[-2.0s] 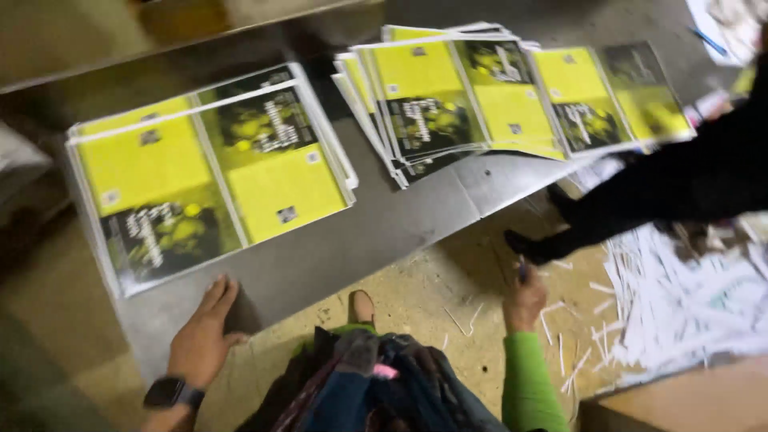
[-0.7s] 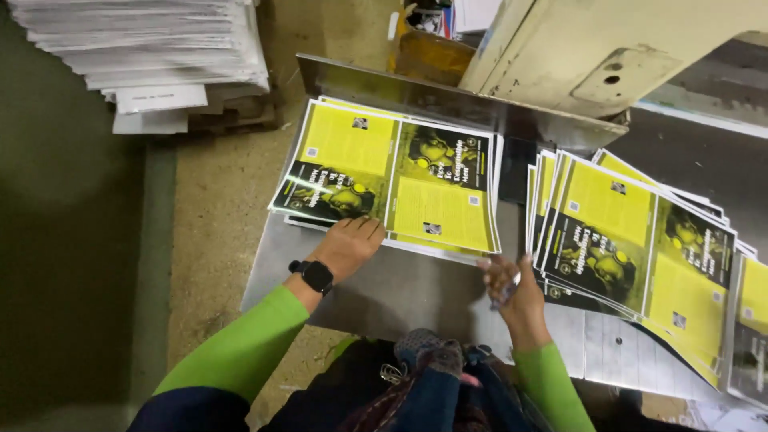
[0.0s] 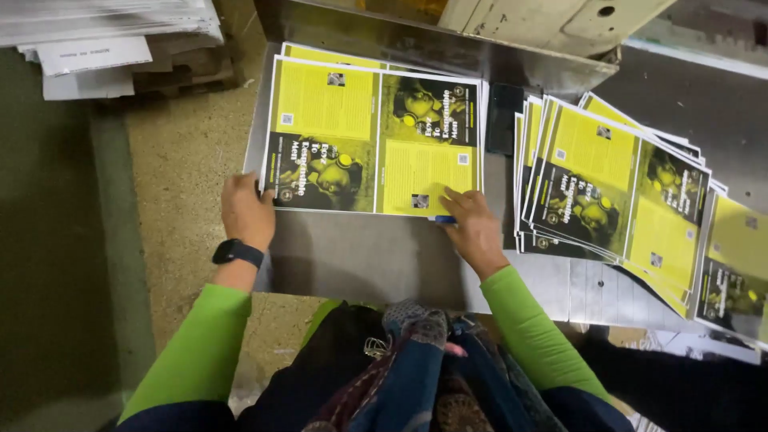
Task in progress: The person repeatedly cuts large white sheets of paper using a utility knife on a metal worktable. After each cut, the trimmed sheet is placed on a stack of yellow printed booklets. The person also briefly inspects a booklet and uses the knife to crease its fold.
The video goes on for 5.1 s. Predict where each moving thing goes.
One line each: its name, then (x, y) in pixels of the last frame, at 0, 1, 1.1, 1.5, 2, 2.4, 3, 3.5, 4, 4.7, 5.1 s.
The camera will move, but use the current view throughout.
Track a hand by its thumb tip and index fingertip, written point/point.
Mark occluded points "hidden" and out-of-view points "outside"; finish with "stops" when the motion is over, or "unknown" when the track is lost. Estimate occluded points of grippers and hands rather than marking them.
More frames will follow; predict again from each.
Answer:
blue utility knife: (446, 220) (477, 199) (488, 209) (591, 261) (431, 241) (429, 241) (276, 239) (267, 237) (279, 238) (354, 244) (403, 249)
yellow and black printed sheet with white back: (374, 140) (374, 129) (367, 131) (324, 220) (324, 289) (341, 295) (321, 299) (317, 299) (318, 297) (323, 293) (326, 288)
left hand: (271, 192)/(255, 176) (256, 199)/(243, 175) (252, 190)/(228, 163) (143, 197)/(137, 198) (236, 285)/(208, 253) (299, 275)/(279, 246) (304, 277)/(272, 247) (304, 276)/(270, 248) (303, 277)/(270, 248) (305, 274)/(272, 240) (305, 273)/(281, 238)
right hand: (443, 224)/(442, 201) (474, 184)/(467, 187) (489, 187)/(478, 190) (534, 241)/(545, 227) (415, 254)/(421, 246) (422, 256)/(423, 238) (272, 247)/(263, 237) (264, 244)/(258, 236) (280, 244)/(273, 237) (356, 249)/(348, 243) (403, 255)/(394, 248)

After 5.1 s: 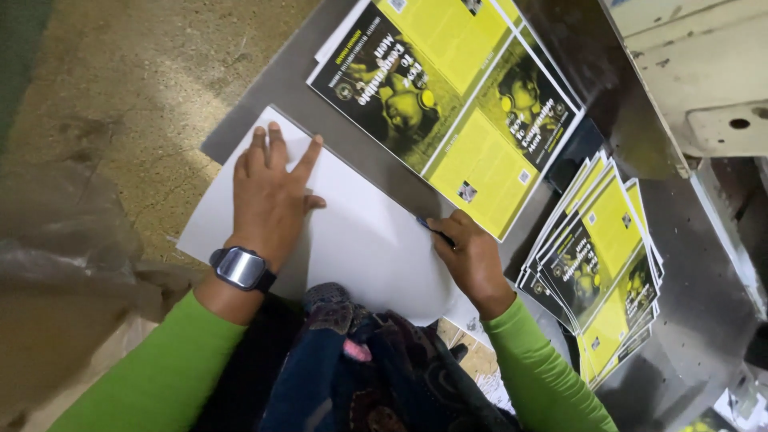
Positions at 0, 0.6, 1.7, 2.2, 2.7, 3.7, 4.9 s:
blue utility knife: (437, 232) (484, 265) (311, 120) (277, 114) (377, 190) (508, 325) (488, 283)
yellow and black printed sheet with white back: (336, 228) (343, 226) (313, 239) (305, 237) (326, 256) (383, 285) (379, 301)
left hand: (321, 197)/(316, 140) (356, 216)/(316, 132) (311, 194)/(234, 132) (258, 145)/(251, 148) (266, 154)/(263, 156) (299, 177)/(294, 179) (269, 217)/(275, 216)
right hand: (433, 238)/(427, 225) (484, 269)/(481, 259) (295, 142)/(306, 124) (254, 139)/(258, 126) (351, 211)/(356, 199) (488, 335)/(490, 327) (460, 290)/(462, 288)

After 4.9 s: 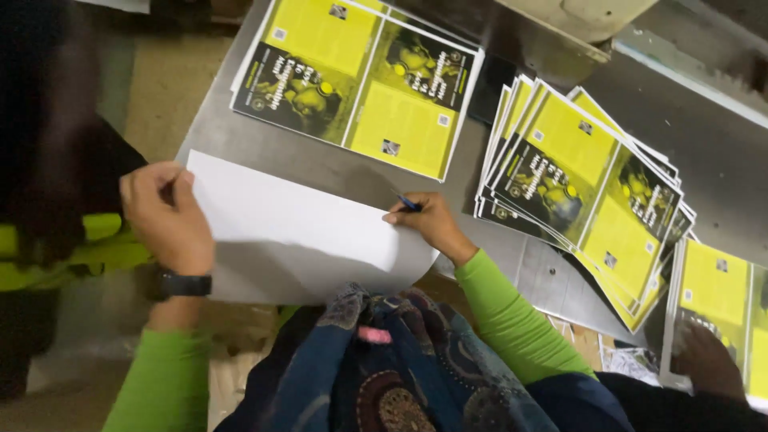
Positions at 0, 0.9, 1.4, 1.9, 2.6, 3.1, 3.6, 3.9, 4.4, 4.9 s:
blue utility knife: (409, 204) (381, 184) (365, 179) (386, 187) (448, 212) (370, 172) (421, 199) (421, 235) (469, 257) (520, 281)
yellow and black printed sheet with white back: (300, 234) (270, 198) (263, 195) (264, 198) (274, 195) (278, 203) (271, 203) (267, 201) (273, 215) (315, 229)
left hand: (181, 179)/(178, 173) (356, 227)/(362, 190) (355, 227)/(360, 190) (353, 226)/(360, 191) (348, 225)/(357, 195) (339, 196)/(329, 184) (327, 190)/(317, 188) (308, 185)/(297, 179) (199, 200)/(200, 199) (236, 237)/(233, 240)
right hand: (386, 217)/(388, 216) (383, 192)/(374, 178) (371, 184)/(362, 177) (392, 192)/(384, 186) (452, 218)/(443, 209) (358, 186)/(358, 173) (408, 213)/(408, 207) (407, 246)/(412, 229) (552, 368)/(543, 358) (529, 282)/(513, 255)

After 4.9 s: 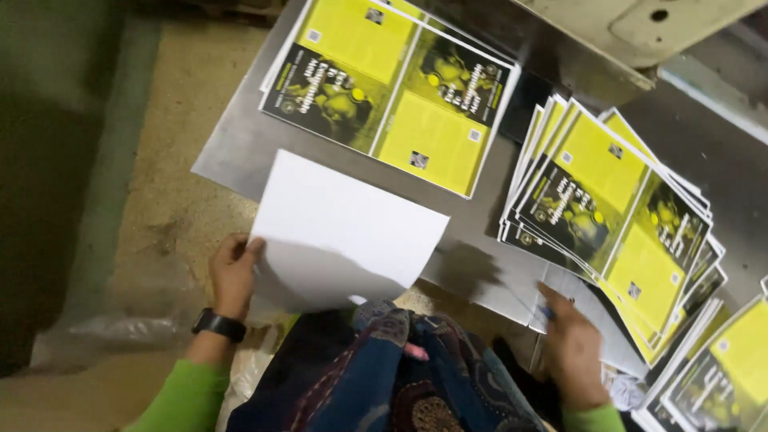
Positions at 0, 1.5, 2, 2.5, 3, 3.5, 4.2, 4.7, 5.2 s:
blue utility knife: (546, 311) (297, 155) (295, 154) (300, 157) (296, 154) (304, 158) (304, 156) (301, 156) (324, 164)
yellow and black printed sheet with white back: (338, 238) (324, 222) stops
left hand: (259, 241)/(256, 244) (318, 215)/(303, 176) (317, 214)/(302, 173) stops
right hand: (556, 314)/(541, 284) (297, 161)/(288, 152) (293, 157)/(287, 152) (301, 162)/(296, 156) (296, 157)/(291, 153) (305, 162)/(300, 158) (305, 161)/(300, 155) (302, 161)/(296, 156) (324, 169)/(320, 165)

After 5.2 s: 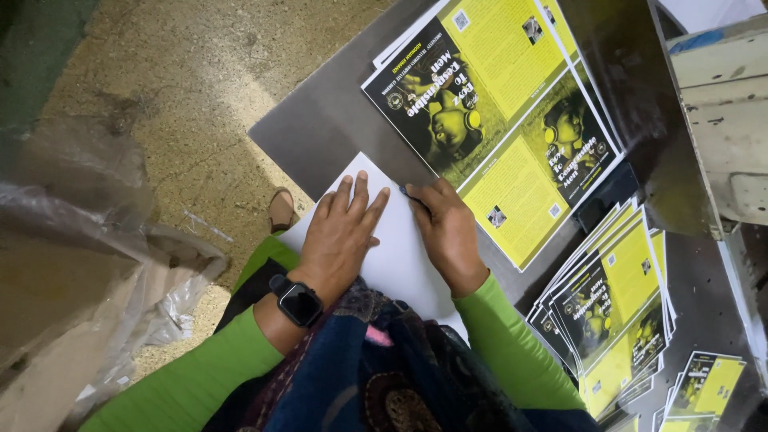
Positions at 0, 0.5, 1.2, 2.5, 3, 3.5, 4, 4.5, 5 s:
blue utility knife: (413, 197) (443, 227) (485, 267) (394, 176) (429, 210) (489, 286) (522, 338) (549, 383) (507, 358)
yellow and black printed sheet with white back: (384, 254) (383, 247) (390, 247) (386, 267) (399, 271) (375, 264) (345, 241) (317, 212) (357, 235)
left hand: (377, 238)/(387, 191) (393, 254)/(398, 193) (397, 260)/(405, 195) (359, 200)/(345, 217) (359, 203)/(356, 216) (312, 189)/(308, 194) (256, 184)/(257, 190) (165, 184)/(180, 173) (223, 253)/(227, 256)
right hand: (411, 203)/(407, 194) (444, 231)/(438, 222) (486, 272)/(481, 262) (368, 185)/(370, 180) (404, 222)/(407, 218) (465, 292)/(467, 290) (502, 398)/(493, 400) (562, 409)/(546, 377) (518, 425)/(516, 414)

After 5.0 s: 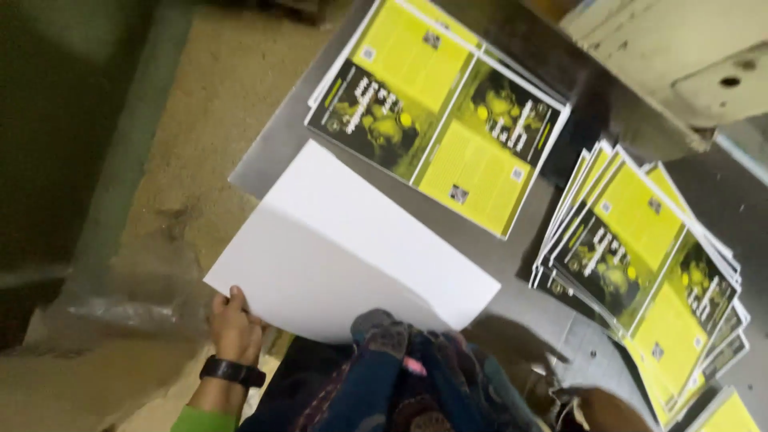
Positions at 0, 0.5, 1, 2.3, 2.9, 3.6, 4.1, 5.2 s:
blue utility knife: (504, 321) (445, 302) (421, 228) (310, 156) (311, 156) (322, 166) (359, 189) (329, 170)
yellow and black printed sheet with white back: (346, 250) (338, 259) (335, 247) (318, 228) (318, 228) (317, 228) (321, 226) (321, 252)
left hand: (233, 286)/(239, 289) (233, 301)/(220, 301) (339, 224)/(316, 172) (335, 227)/(306, 169) (335, 227)/(306, 168) (334, 225)/(306, 168) (332, 225)/(305, 167) (269, 227)/(263, 226)
right hand: (565, 406)/(563, 397) (459, 306)/(435, 275) (408, 241)/(411, 218) (303, 159)/(304, 152) (304, 159)/(305, 155) (318, 169)/(320, 166) (352, 190)/(353, 188) (303, 190)/(308, 181)

